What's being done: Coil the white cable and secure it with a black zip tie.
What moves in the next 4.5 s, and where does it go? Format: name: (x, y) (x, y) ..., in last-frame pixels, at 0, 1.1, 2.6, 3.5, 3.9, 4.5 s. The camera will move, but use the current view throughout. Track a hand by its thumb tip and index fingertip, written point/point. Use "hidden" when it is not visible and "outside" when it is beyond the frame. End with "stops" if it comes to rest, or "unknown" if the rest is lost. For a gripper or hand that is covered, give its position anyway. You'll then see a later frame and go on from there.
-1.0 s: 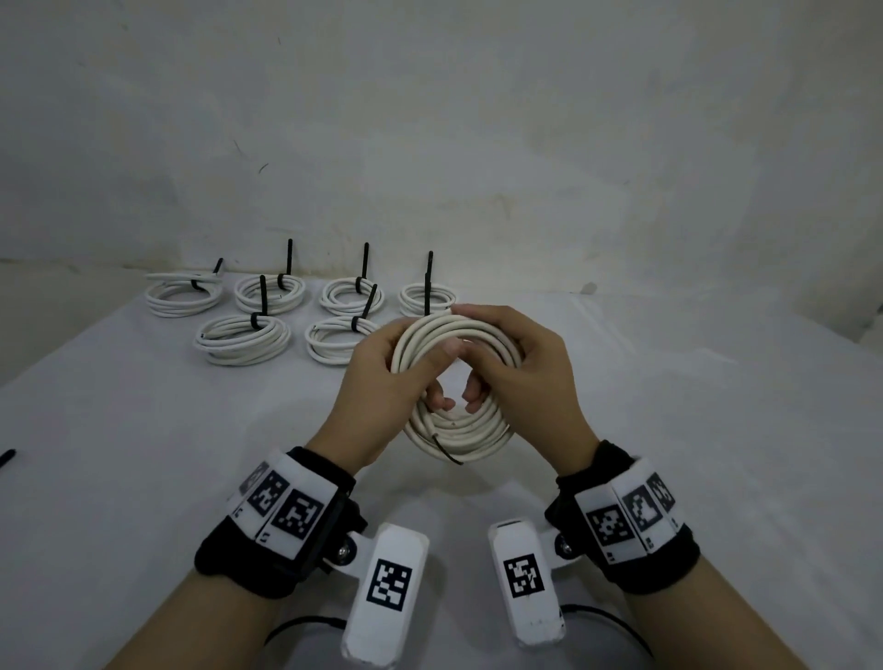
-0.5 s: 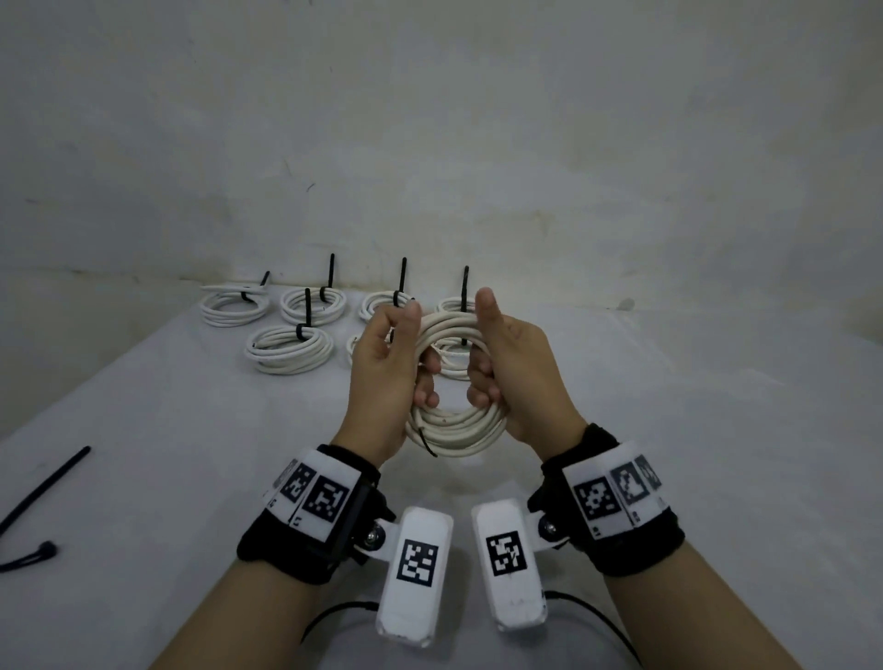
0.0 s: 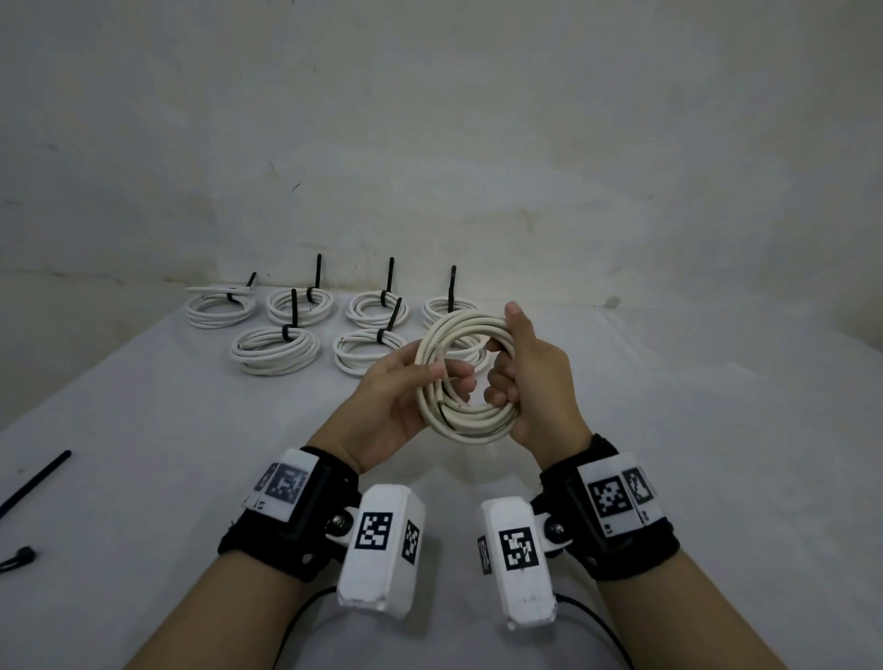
coiled white cable: (469, 377) (468, 379) (428, 398) (441, 387) (442, 396) (429, 404)
black zip tie: (21, 493) (21, 493) outside (379, 433) (419, 391) (415, 340)
left hand: (442, 367)/(460, 356) (418, 312)/(435, 365) (11, 501)/outside (412, 422)/(416, 433) (432, 390)/(438, 392) (433, 376)/(420, 378)
right hand: (507, 303)/(493, 348) (493, 298)/(483, 354) (462, 323)/(463, 373) (483, 318)/(473, 377) (454, 330)/(471, 384) (449, 336)/(434, 365)

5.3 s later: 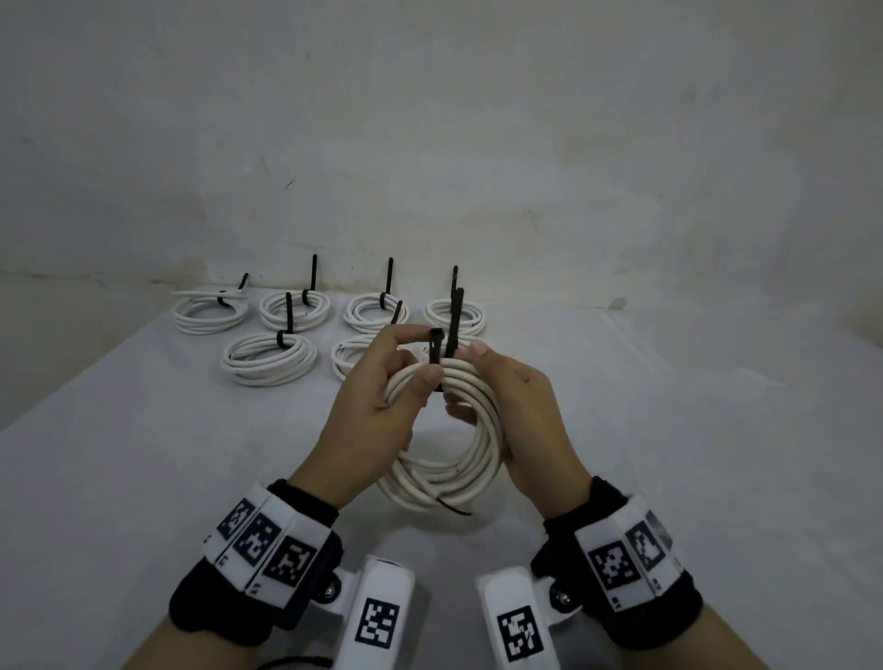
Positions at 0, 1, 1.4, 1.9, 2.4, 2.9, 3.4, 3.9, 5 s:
coiled white cable: (441, 434) (443, 452) (435, 460) (445, 469) (445, 473) (441, 474) (448, 403) (277, 338) (169, 362)
black zip tie: (447, 348) (452, 385) (453, 390) (459, 404) (471, 386) (476, 373) (458, 307) (287, 267) (182, 317)
left hand: (442, 364)/(441, 340) (454, 379)/(455, 354) (457, 384)/(453, 367) (466, 392)/(464, 374) (469, 405)/(465, 391) (460, 398)/(458, 386) (419, 372)/(424, 360) (236, 299)/(247, 325) (215, 366)/(156, 335)
right hand: (468, 347)/(441, 357) (463, 381)/(462, 371) (468, 384)/(461, 363) (461, 363)/(464, 373) (472, 355)/(472, 354) (481, 348)/(475, 351) (473, 349)/(454, 358) (447, 436)/(427, 426) (429, 446)/(410, 448)

